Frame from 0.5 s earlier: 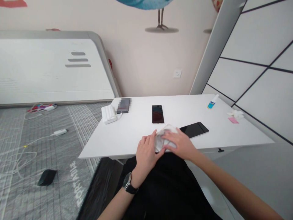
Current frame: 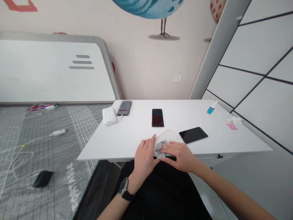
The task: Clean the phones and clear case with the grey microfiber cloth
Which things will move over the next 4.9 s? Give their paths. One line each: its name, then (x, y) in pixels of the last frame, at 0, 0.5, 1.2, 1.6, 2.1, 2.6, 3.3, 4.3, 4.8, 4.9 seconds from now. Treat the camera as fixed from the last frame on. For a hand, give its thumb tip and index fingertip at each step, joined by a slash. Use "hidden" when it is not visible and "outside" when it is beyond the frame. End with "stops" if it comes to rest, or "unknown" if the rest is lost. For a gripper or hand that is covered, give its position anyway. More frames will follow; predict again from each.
grey microfiber cloth: (161, 149) (185, 129) (165, 135) (168, 132) (158, 148) (167, 132) (162, 136) (156, 144) (159, 139) (159, 144)
clear phone case: (166, 139) (163, 136) (160, 143) (161, 142) (165, 139) (160, 143) (160, 143) (166, 137) stops
left hand: (161, 152)/(156, 135) (153, 140)/(153, 135) (161, 152)/(152, 131) (161, 152)/(151, 131) (160, 151)/(153, 131) stops
right hand: (164, 151)/(161, 146) (202, 128)/(191, 127) (162, 150)/(160, 138) (164, 150)/(161, 142) (162, 164)/(159, 145) (159, 157)/(160, 137) (160, 162)/(159, 138) (153, 164)/(155, 141) (154, 161)/(157, 140) (155, 172)/(155, 148)

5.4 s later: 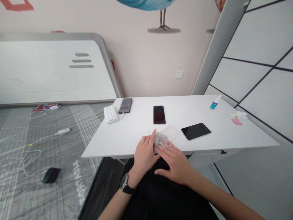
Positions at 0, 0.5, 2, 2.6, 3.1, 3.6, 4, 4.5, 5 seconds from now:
grey microfiber cloth: (160, 141) (161, 139) (168, 131) (163, 138) (170, 131) (185, 114) (192, 119) stops
clear phone case: (168, 136) (168, 135) (164, 142) (170, 136) (163, 142) (161, 134) (154, 136) (154, 138) (160, 140)
lavender-backed smartphone: (196, 131) (196, 131) (196, 131) (196, 131) (196, 131) (196, 131) (193, 131) (194, 131) (200, 118)
left hand: (160, 148)/(156, 129) (162, 148)/(156, 130) (164, 150)/(157, 130) (164, 149)/(157, 130) (163, 149)/(157, 130) (148, 140)/(150, 140) (145, 135)/(143, 133) (146, 147)/(142, 130) (149, 150)/(146, 130)
right hand: (155, 169)/(155, 145) (156, 166)/(156, 143) (160, 153)/(162, 135) (162, 158)/(160, 141) (163, 159)/(163, 139) (189, 118)/(185, 111) (194, 130)/(190, 126) (190, 140)/(182, 129) (215, 118)/(198, 105)

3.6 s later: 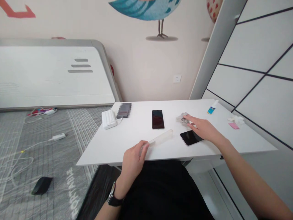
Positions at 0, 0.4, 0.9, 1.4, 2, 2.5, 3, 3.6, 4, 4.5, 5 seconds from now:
grey microfiber cloth: (184, 119) (191, 125) stops
clear phone case: (160, 139) (153, 141) (153, 143) (158, 146) (152, 148) (145, 152) (146, 151) (157, 147) (161, 143) (158, 141) (156, 141)
lavender-backed smartphone: (193, 137) (193, 137) (193, 138) (201, 125) (152, 136) (155, 148) (154, 147) (157, 146) (161, 141) (158, 140) (156, 140)
left hand: (147, 146)/(149, 146) (144, 141)/(142, 139) (145, 153)/(141, 135) (148, 156)/(145, 136) (151, 158)/(146, 136) (150, 157)/(145, 135) (150, 159)/(145, 135) (148, 160)/(145, 139) (150, 156)/(139, 131) (145, 138)/(144, 149) (142, 140)/(142, 136)
right hand: (188, 123)/(184, 116) (193, 136)/(190, 131) (190, 146)/(182, 134) (214, 124)/(196, 110) (157, 148)/(147, 131) (154, 158)/(142, 143) (154, 160)/(143, 143) (162, 138)/(160, 130) (172, 133)/(168, 130) (171, 133)/(167, 128) (170, 143)/(168, 127)

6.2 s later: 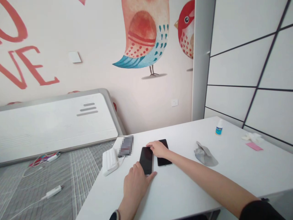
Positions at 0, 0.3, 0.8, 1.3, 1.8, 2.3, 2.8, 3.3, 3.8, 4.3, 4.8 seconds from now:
grey microfiber cloth: (205, 154) (205, 154) (207, 155) (170, 196) (176, 178) (178, 168) (166, 205) (177, 171) (178, 174) (168, 204) (180, 169)
clear phone case: (146, 162) (150, 156) (149, 159) stops
lavender-backed smartphone: (146, 161) (150, 154) (149, 158) stops
black square-cornered smartphone: (163, 153) (163, 153) (173, 169) (177, 180) (174, 188) (175, 186) (177, 184) (175, 187) (177, 186) (178, 185) (176, 186)
left hand: (152, 171)/(141, 170) (157, 164)/(143, 158) (175, 202)/(175, 185) (175, 210)/(163, 183) (175, 210)/(161, 181) (176, 210)/(161, 181) (174, 210)/(161, 182) (176, 210)/(161, 181) stops
right hand: (144, 147)/(144, 144) (169, 135)/(164, 135) (201, 154)/(197, 153) (176, 199)/(166, 181) (176, 210)/(168, 178) (174, 213)/(168, 175) outside/(162, 187) (175, 213)/(169, 174) outside/(171, 179) outside/(167, 185) (175, 212)/(171, 176)

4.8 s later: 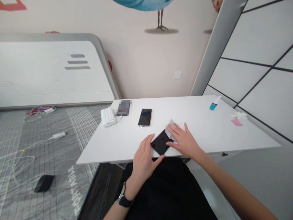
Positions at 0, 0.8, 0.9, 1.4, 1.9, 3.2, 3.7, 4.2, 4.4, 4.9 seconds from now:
grey microfiber cloth: (171, 130) (157, 147) (167, 135) (161, 146) (177, 134) (170, 130) (157, 152) (172, 131) (162, 146) (177, 140)
left hand: (161, 154)/(154, 136) (160, 154)/(154, 136) (161, 154)/(154, 136) (160, 154)/(155, 137) (161, 155)/(155, 136) (160, 155)/(156, 137) (160, 156)/(156, 137) (161, 155)/(155, 137) (161, 155)/(156, 137) (158, 156)/(162, 144)
right hand: (161, 154)/(161, 134) (160, 163)/(157, 138) (159, 154)/(159, 135) (161, 163)/(160, 139) (167, 157)/(167, 136) (160, 153)/(160, 134) (157, 163)/(154, 140) (163, 151)/(163, 133) (163, 167)/(160, 140) (167, 160)/(169, 137)

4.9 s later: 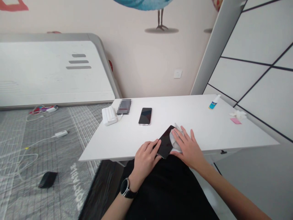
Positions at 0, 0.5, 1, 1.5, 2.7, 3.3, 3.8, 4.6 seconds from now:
grey microfiber cloth: (176, 137) (172, 130) (155, 142) (168, 127) (158, 136) (166, 128) (155, 142) (170, 123)
black square-cornered smartphone: (166, 142) (161, 142) (164, 133) (160, 136) (162, 131) (159, 138) (163, 132) (160, 135)
left hand: (157, 153)/(161, 141) (154, 147)/(157, 142) (152, 146)/(154, 148) stops
right hand: (166, 157)/(168, 135) (159, 153)/(165, 129) (154, 164)/(155, 133) (157, 153)/(159, 127) (156, 155)/(158, 128) (157, 151)/(160, 126) (156, 159)/(155, 133) (159, 146)/(163, 124)

